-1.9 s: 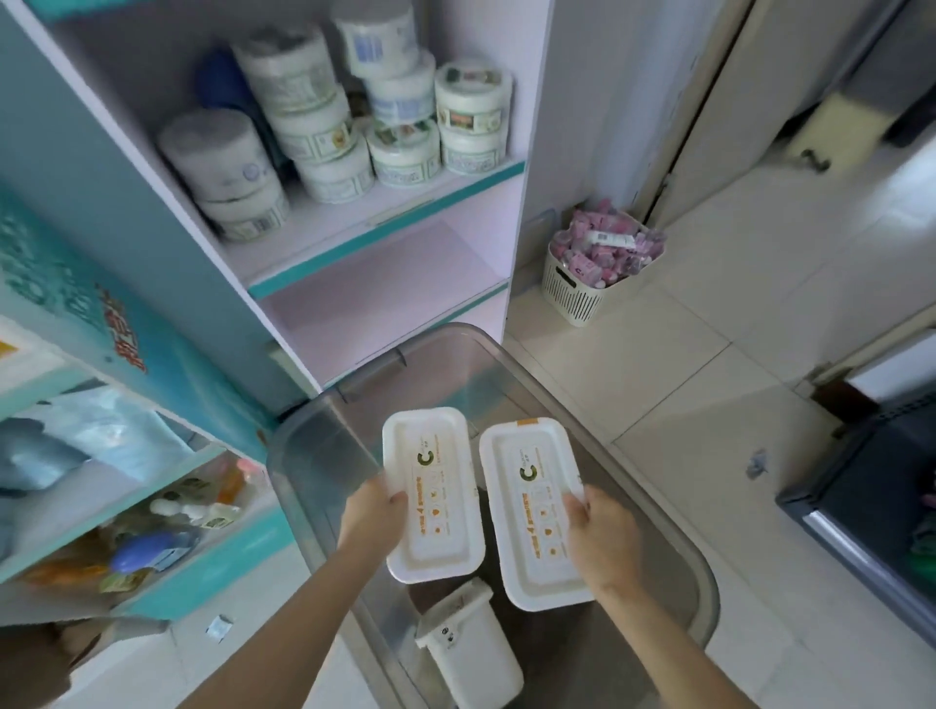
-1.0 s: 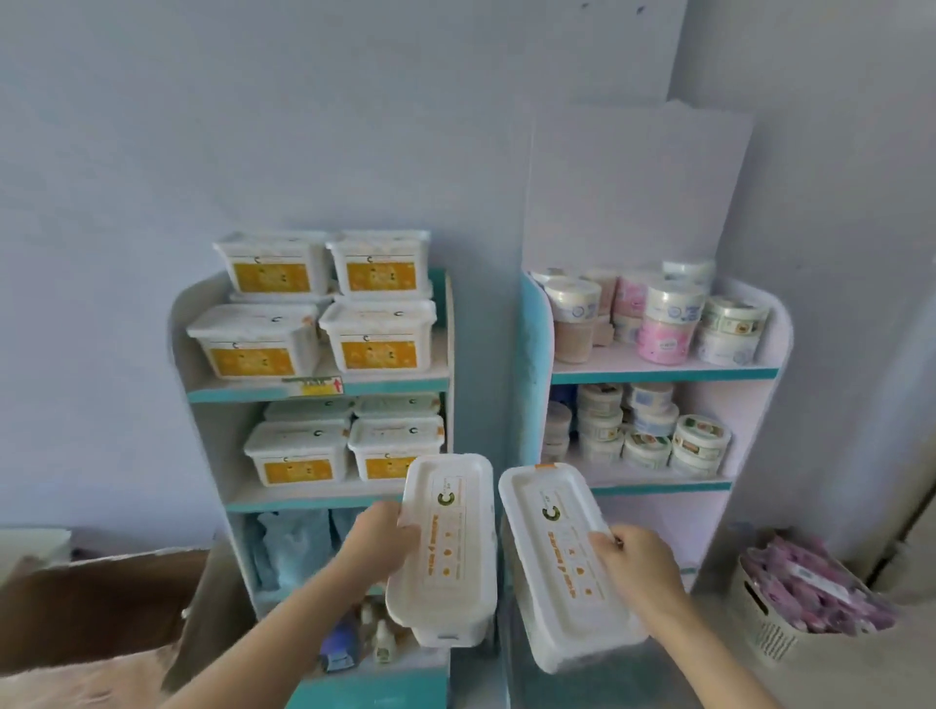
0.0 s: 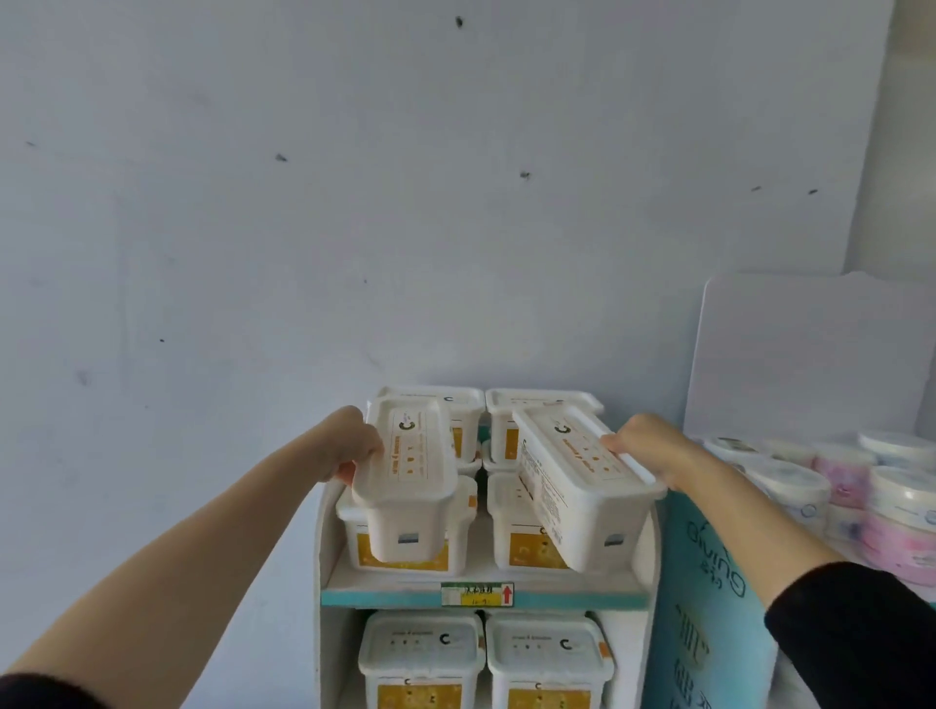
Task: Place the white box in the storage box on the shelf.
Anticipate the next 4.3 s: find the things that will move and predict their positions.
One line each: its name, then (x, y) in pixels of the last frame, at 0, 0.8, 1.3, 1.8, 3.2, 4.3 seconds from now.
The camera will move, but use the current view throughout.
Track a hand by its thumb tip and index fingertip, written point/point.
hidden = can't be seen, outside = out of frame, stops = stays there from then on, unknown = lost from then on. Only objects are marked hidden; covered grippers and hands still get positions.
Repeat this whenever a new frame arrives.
white lidded box with orange label: (409, 475) (429, 460) (427, 452) (426, 458) (418, 457) (410, 463)
white lidded box with orange label: (582, 485) (572, 464) (577, 470) (561, 458) (554, 458) (551, 458)
left hand: (372, 449)/(374, 449) (429, 404)/(422, 394) (430, 444)/(456, 420) (425, 445)/(453, 426) (422, 451)/(438, 426) (416, 460)/(432, 432)
right hand: (600, 443)/(605, 457) (575, 424)/(574, 430) (594, 441)/(601, 439) (562, 448)/(579, 436) (545, 469)/(553, 451) (551, 450)/(553, 434)

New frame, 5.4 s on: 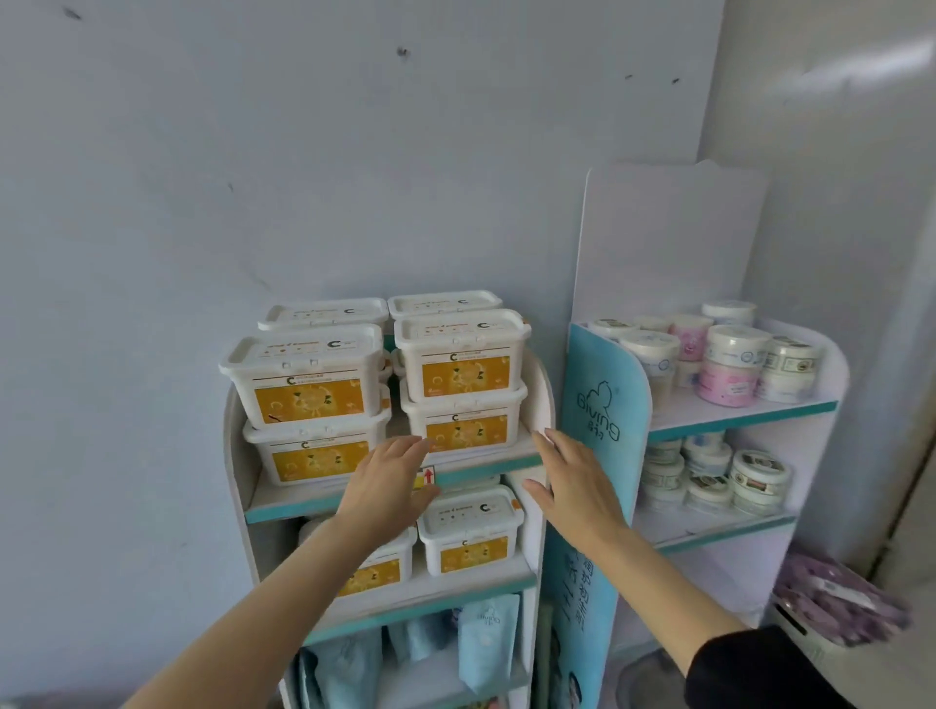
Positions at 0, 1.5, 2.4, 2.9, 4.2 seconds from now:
white lidded box with orange label: hidden outside outside outside (642, 648)
left hand: (442, 478)/(435, 427) outside outside outside (543, 636)/(543, 655)
right hand: (522, 471)/(531, 420) outside outside outside (691, 625)/(680, 634)

